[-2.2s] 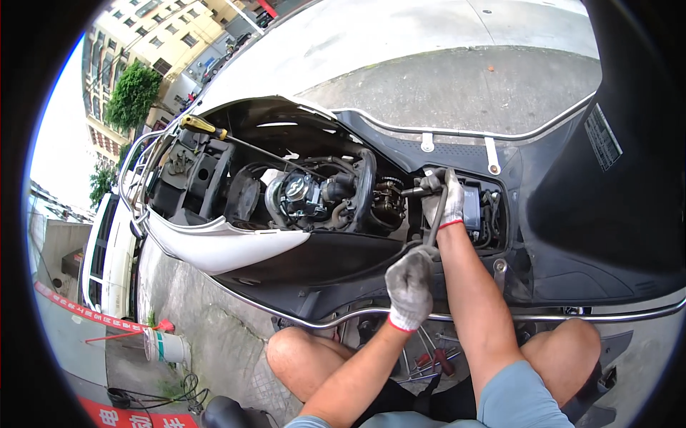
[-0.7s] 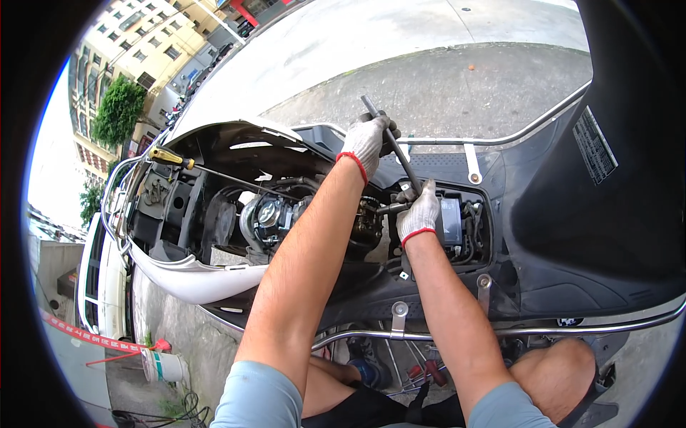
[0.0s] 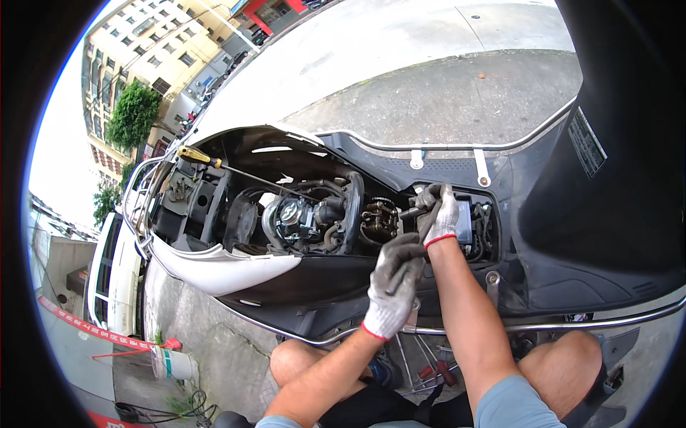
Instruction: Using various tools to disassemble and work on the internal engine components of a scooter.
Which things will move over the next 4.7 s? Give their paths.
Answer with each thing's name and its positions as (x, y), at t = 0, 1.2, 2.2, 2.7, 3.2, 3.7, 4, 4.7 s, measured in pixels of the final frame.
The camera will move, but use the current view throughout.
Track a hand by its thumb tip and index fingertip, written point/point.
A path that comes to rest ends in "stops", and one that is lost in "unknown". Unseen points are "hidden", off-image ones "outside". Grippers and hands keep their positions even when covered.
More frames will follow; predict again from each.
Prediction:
long dark metal socket wrench: (426, 230) (406, 175) (404, 175) (406, 178) (407, 182) (406, 185) (405, 186) (402, 181)
left hand: (417, 257)/(418, 248) (383, 113)/(390, 129) (373, 112)/(374, 136) (373, 114)/(373, 139) (369, 115)/(373, 141) (369, 118)/(370, 144) (365, 117)/(370, 144) (366, 111)/(365, 136)
right hand: (448, 181)/(431, 189) (438, 205)/(427, 210) (447, 196)/(432, 202) (451, 196)/(435, 201) (449, 193)/(434, 199) (448, 194)/(434, 200) (447, 195)/(433, 202) (443, 195)/(429, 203)

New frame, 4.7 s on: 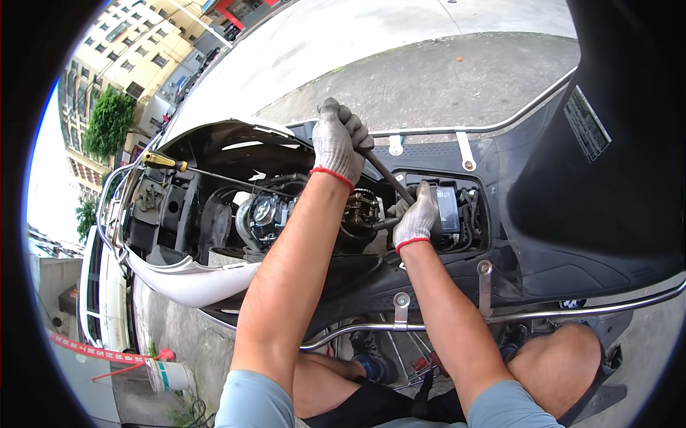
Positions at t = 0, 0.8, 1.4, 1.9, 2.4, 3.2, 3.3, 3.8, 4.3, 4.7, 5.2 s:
long dark metal socket wrench: (382, 169) (370, 136) (368, 129) (373, 130) (370, 129) (377, 127) (378, 126) (381, 130) (380, 131) (380, 131) (371, 134)
left hand: (338, 96)/(338, 123) (324, 60)/(326, 86) (319, 63)/(334, 72) (329, 63)/(343, 70) (330, 61)/(334, 76) (333, 60)/(335, 75) (333, 59)/(335, 75) (328, 60)/(335, 72) (329, 62)/(334, 72) (331, 64)/(334, 75) (312, 71)/(319, 89)
right hand: (426, 182)/(411, 192) (416, 153)/(401, 164) (408, 150)/(394, 161) (409, 151)/(397, 163) (411, 152)/(396, 158) (426, 148)/(403, 154) (426, 148)/(404, 154) (427, 147)/(408, 153) (425, 147)/(404, 151) (423, 148)/(404, 152) (418, 145)/(404, 149)

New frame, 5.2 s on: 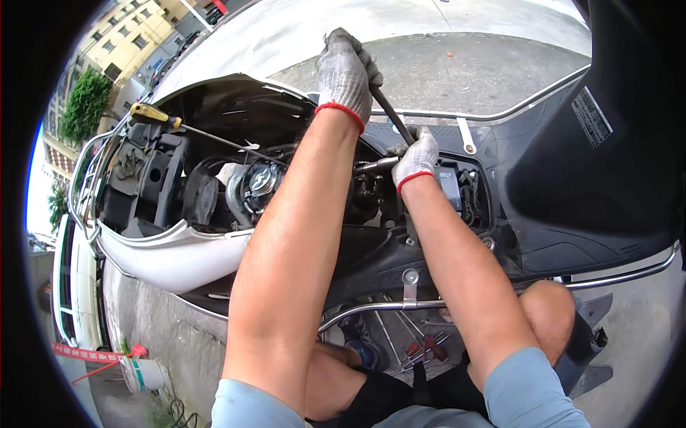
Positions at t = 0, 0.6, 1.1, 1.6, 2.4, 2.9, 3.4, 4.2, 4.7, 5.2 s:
long dark metal socket wrench: (386, 107) (382, 114) (398, 170) (378, 133) (383, 106) (387, 131) (401, 173) (377, 108) (401, 177) (389, 156)
left hand: (345, 34)/(351, 52) (339, 39)/(347, 63) (376, 168)/(378, 205) (328, 57)/(336, 99) (348, 30)/(350, 49) (335, 69)/(351, 112) (367, 164)/(379, 210) (343, 36)/(347, 57) (403, 195)/(406, 222) (348, 109)/(353, 163)

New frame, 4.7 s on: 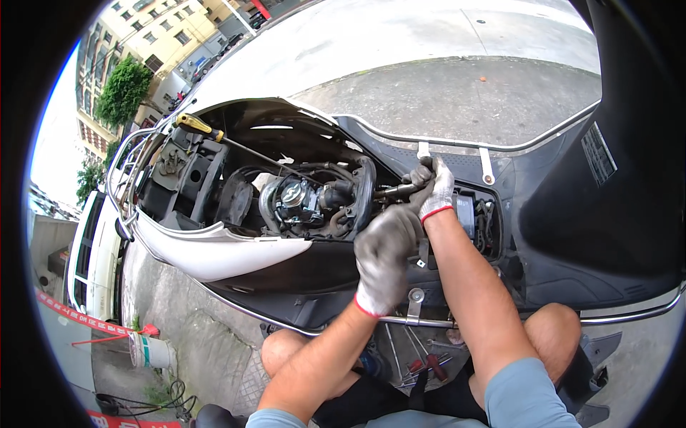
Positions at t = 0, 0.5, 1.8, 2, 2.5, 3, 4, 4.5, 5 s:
long dark metal socket wrench: (416, 203) (406, 184) (423, 210) (401, 186) (422, 174) (420, 170) (415, 167) stops
left hand: (404, 224)/(408, 246) (363, 147)/(366, 192) (409, 266)/(417, 249) (376, 173)/(374, 167) (406, 134)/(407, 132) (411, 121)/(410, 124) (395, 98)/(400, 118) (390, 97)/(391, 121) (404, 119)/(400, 125)
right hand: (440, 156)/(425, 161) (441, 158)/(427, 163) (446, 158)/(431, 164) (453, 174)/(440, 179) (447, 188)/(440, 193) (440, 196)/(432, 200) (445, 186)/(433, 193) stops

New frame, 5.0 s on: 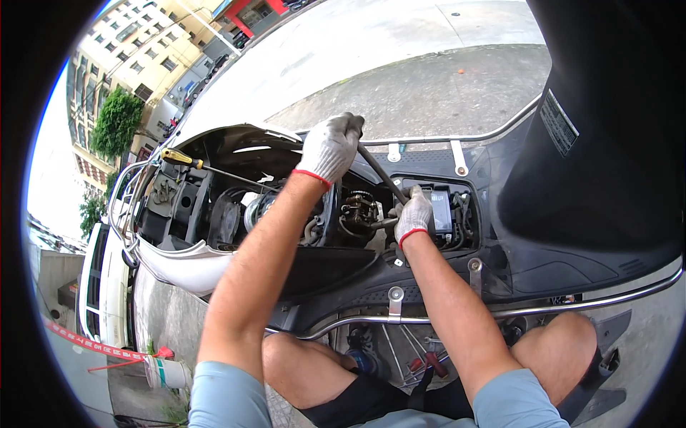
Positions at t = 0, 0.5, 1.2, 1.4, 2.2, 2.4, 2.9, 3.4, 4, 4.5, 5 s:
long dark metal socket wrench: (379, 172) (381, 179) (381, 177) (381, 177) (381, 175) (381, 175) (381, 187) (373, 190) (388, 239) (375, 199) (389, 171)
left hand: (359, 125)/(358, 132) (363, 168)/(351, 153) (362, 167)/(349, 155) (364, 168)/(350, 156) (361, 166)/(351, 158) (363, 166)/(351, 158) (357, 181)/(347, 174) (349, 190)/(341, 185) (365, 266)/(360, 267) (355, 196)/(348, 186) (375, 132)/(363, 137)

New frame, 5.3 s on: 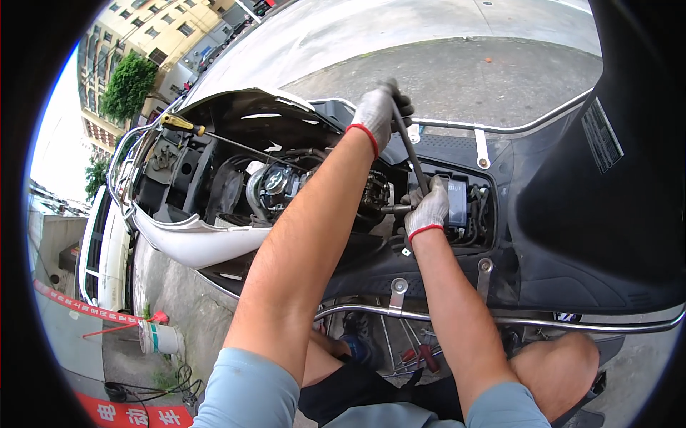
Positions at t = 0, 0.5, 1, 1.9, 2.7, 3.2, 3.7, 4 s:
long dark metal socket wrench: (409, 148) (394, 165) (404, 226) (416, 157) (407, 223) (389, 188) (401, 157) (397, 216)
left hand: (392, 80)/(398, 95) (352, 98)/(357, 131) (345, 237)/(363, 270) (396, 85)/(402, 91) (344, 221)/(357, 260) (328, 126)/(339, 162) (389, 89)/(396, 98) (362, 204)/(376, 210)

